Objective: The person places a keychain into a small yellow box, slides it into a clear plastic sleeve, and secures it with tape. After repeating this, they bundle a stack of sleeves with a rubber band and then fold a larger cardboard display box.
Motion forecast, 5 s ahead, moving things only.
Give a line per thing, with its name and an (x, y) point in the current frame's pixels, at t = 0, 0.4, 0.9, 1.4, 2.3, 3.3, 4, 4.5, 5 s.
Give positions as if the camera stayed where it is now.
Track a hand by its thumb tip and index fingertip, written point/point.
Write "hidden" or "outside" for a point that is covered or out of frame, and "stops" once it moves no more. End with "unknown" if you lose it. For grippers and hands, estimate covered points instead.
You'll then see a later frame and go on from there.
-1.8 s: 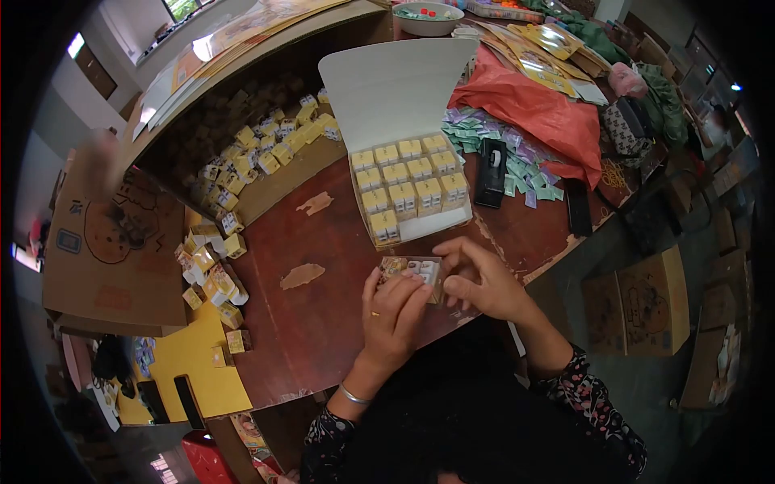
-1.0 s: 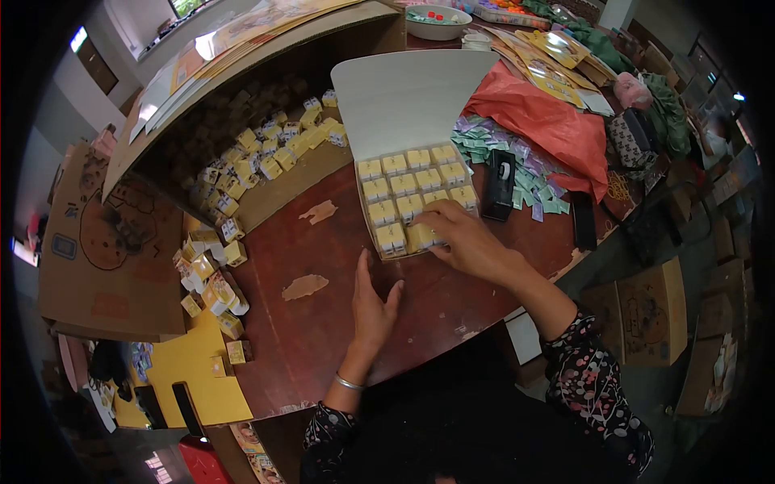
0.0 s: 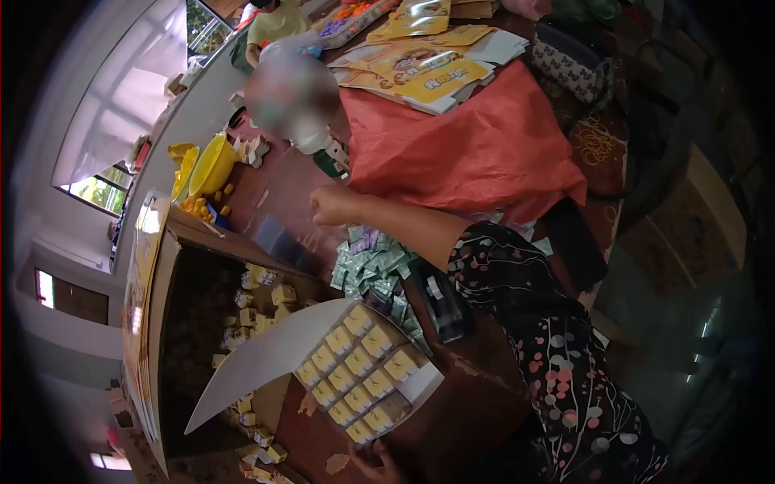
stack of flat clear plastic sleeves: (281, 241) (281, 241) (284, 214) outside outside outside outside outside outside
yellow rubber band: hidden hidden hidden outside outside (425, 464) hidden hidden hidden
left hand: (379, 442)/(349, 435) (373, 438)/(345, 432) (367, 449)/(341, 443) outside/(352, 457) outside outside outside outside outside
right hand: (317, 217)/(314, 210) (254, 248)/(266, 203) (289, 218)/(292, 164) outside/(372, 380) outside (441, 473)/(438, 461) (417, 480)/(410, 451) outside outside/(349, 481)

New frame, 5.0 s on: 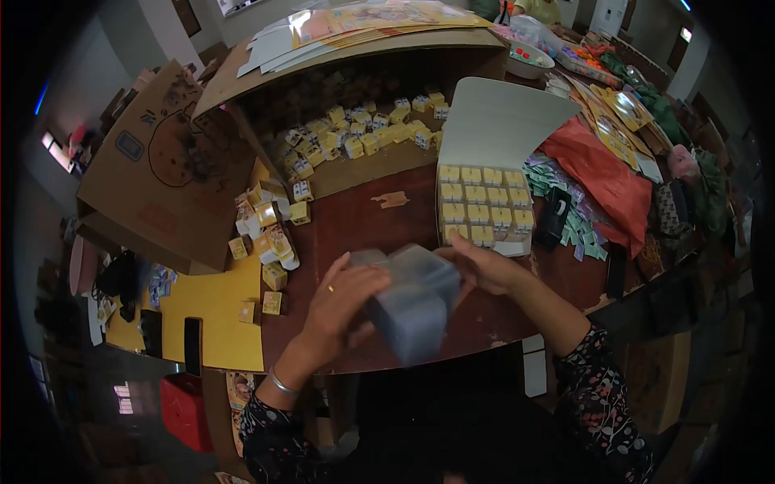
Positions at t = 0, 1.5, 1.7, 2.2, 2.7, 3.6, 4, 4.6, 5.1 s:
stack of flat clear plastic sleeves: (409, 300) (350, 261) stops
clear plastic sleeve: hidden (367, 261) (371, 282) (403, 300) (385, 318) (260, 385) (284, 363) (411, 312) (404, 316)
small yellow printed box: (274, 302) (274, 302) (274, 302) (274, 302) (274, 302) (273, 307) (337, 314) (463, 298) (478, 297)
left hand: (381, 314)/(386, 278) (347, 264)/(345, 250) (355, 286)/(353, 270) (407, 330)/(396, 289) (379, 333)/(375, 310) (241, 400)/(237, 373) (271, 377)/(266, 345) (399, 336)/(400, 301) (415, 328)/(401, 291)
right hand: (449, 233)/(418, 263) (408, 283)/(396, 246) (405, 297)/(391, 266) (424, 321)/(400, 310) (403, 289)/(398, 295) (275, 316)/(265, 287) (345, 319)/(328, 295) (483, 310)/(460, 281) (473, 312)/(481, 279)

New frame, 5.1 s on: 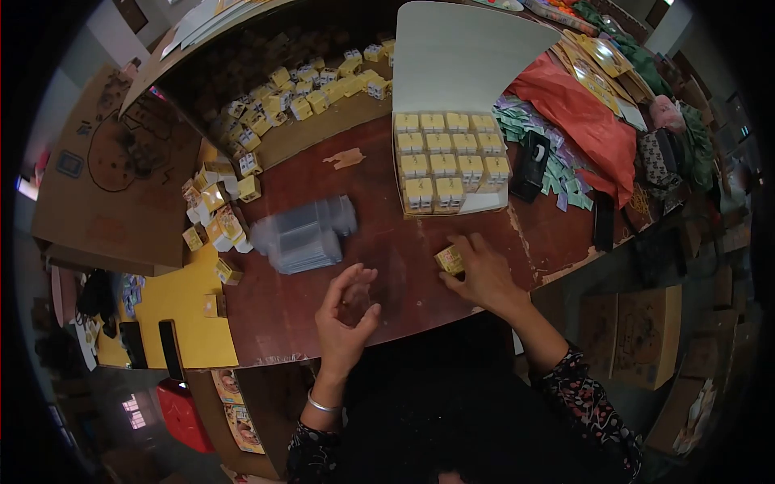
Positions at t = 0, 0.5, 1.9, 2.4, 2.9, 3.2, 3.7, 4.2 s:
clear plastic sleeve: (366, 294) (396, 279) (421, 292) (430, 293) (435, 300) (434, 272) (444, 275) hidden
small yellow printed box: (452, 259) (420, 263) (424, 291) (431, 291) (435, 293) (437, 272) (447, 274) hidden
left hand: (379, 306)/(358, 264) (403, 312)/(384, 265) (418, 304)/(411, 272) (424, 308)/(414, 262) (423, 305)/(420, 276) (425, 296)/(421, 271) (438, 297)/(435, 272) unknown
right hand: (448, 277)/(454, 239) (441, 281)/(426, 244) (432, 287)/(439, 273) (430, 272)/(435, 270) (447, 288)/(438, 277) (550, 179)/(548, 178) (538, 179)/(536, 179) (529, 185)/(527, 190)

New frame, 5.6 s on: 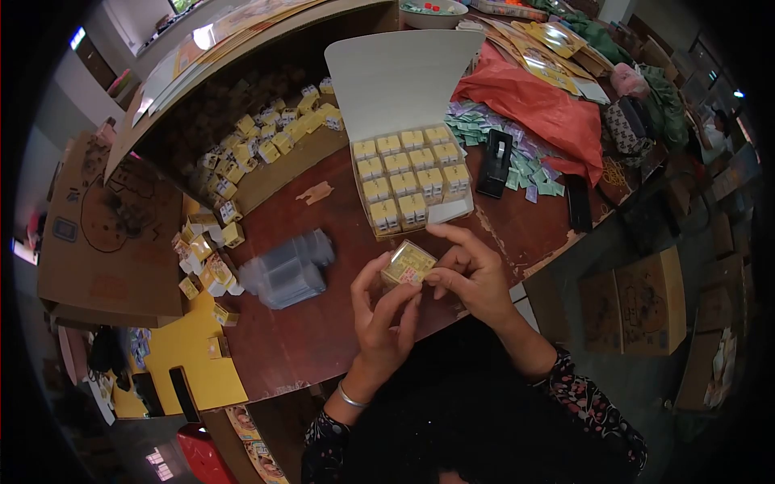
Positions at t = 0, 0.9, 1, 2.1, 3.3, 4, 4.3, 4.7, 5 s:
clear plastic sleeve: (408, 266) (412, 257) (389, 265) (294, 323) (377, 309) (392, 305) (403, 290) (401, 296) (398, 297)
small yellow printed box: (409, 265) (436, 253) (404, 271) (302, 325) (391, 323) (401, 323) (405, 301) (407, 310) (410, 324)
yellow carton-shaped keychain: hidden hidden hidden (229, 208) (417, 261) (415, 231) (431, 236) (393, 279) (395, 291)
left hand: (416, 297)/(413, 282) (383, 315)/(321, 286) (391, 315)/(333, 258) (306, 340)/(285, 309) (357, 334)/(376, 275) (395, 344)/(389, 287) (408, 313)/(387, 272) (410, 317)/(375, 267) (406, 322)/(366, 267)
right hand: (430, 273)/(429, 261) (435, 284)/(430, 244) (411, 302)/(403, 265) (244, 217)/(228, 199) (428, 272)/(401, 259) (435, 249)/(423, 205) (446, 254)/(449, 206) (418, 285)/(399, 252) (420, 305)/(397, 252)

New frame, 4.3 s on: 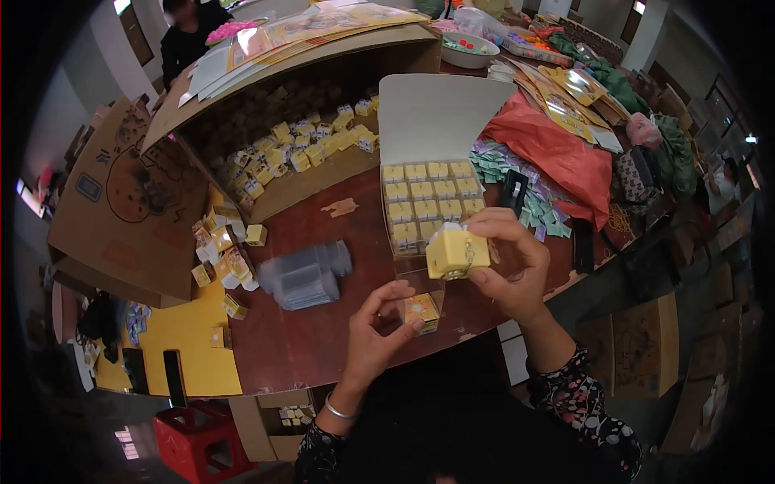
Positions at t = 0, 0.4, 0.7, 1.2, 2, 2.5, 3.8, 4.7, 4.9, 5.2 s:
clear plastic sleeve: (419, 302) (419, 306) (418, 303) (440, 305) (441, 308) (445, 310) (435, 292) (439, 303) (436, 300) (424, 283)
small yellow printed box: (420, 312) (422, 319) (426, 330) (446, 328) (443, 331) (445, 330) (438, 315) (443, 324) (439, 321) (430, 299)
yellow carton-shaped keychain: (457, 252) (417, 287) (417, 297) (438, 297) (440, 300) (445, 302) (433, 286) (438, 295) (434, 292) (422, 280)
left hand: (422, 323)/(407, 285) (424, 326)/(398, 278) (422, 328)/(393, 275) (438, 325)/(416, 285) (440, 320)/(428, 275) (443, 316)/(440, 281) (432, 305)/(420, 287) (435, 315)/(427, 294) (431, 312)/(421, 293) (427, 303)/(417, 289)
right hand: (466, 269)/(474, 228) (437, 295)/(427, 263) (437, 312)/(423, 264) (451, 292)/(451, 281) (442, 286)/(451, 282) (453, 291)/(455, 287) (526, 219)/(521, 209) (507, 219)/(504, 225) (509, 221)/(509, 227) (494, 254)/(492, 251)

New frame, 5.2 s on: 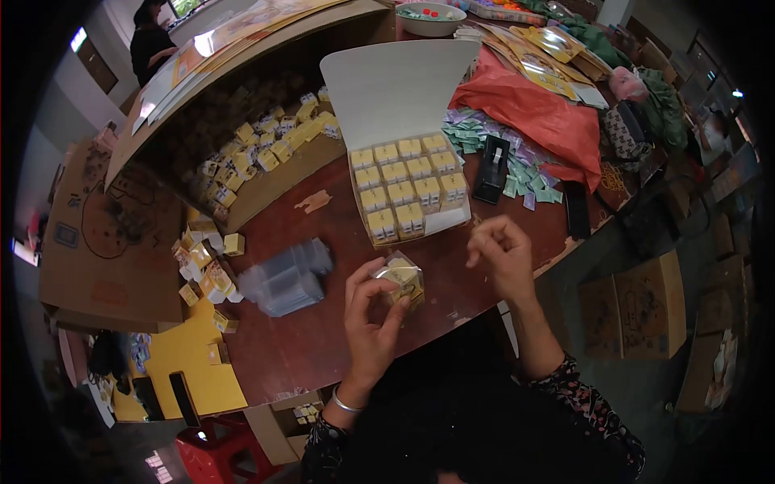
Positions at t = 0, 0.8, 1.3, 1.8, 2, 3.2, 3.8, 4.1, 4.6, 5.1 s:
clear plastic sleeve: (401, 280) (415, 284) (412, 283) (439, 253) (452, 207) (432, 207) (424, 211) stops
small yellow printed box: (411, 295) (424, 305) (424, 275) (424, 250) (437, 206) hidden hidden hidden hidden hidden
yellow carton-shaped keychain: (398, 277) (414, 279) (415, 281) (452, 256) (459, 206) (430, 203) (424, 207) stops
clear plastic sleeve: hidden hidden hidden hidden hidden hidden (289, 265) (282, 269) (319, 302) (339, 301)
left hand: (408, 299)/(394, 286) (420, 302)/(409, 284) (413, 305)/(398, 273) (423, 296)/(435, 280) (397, 270)/(386, 235) (403, 264)/(378, 223) (280, 280)/(267, 253) (268, 278)/(258, 274) (324, 322)/(308, 284) (334, 342)/(320, 314)
right hand: (477, 236)/(475, 233) (420, 289)/(420, 274) (437, 280)/(420, 236) (455, 264)/(463, 229) (468, 223)/(469, 188) (442, 224)/(437, 208) (421, 264)/(416, 250) (367, 296)/(352, 276) (352, 332)/(329, 298) (351, 273)/(342, 256)

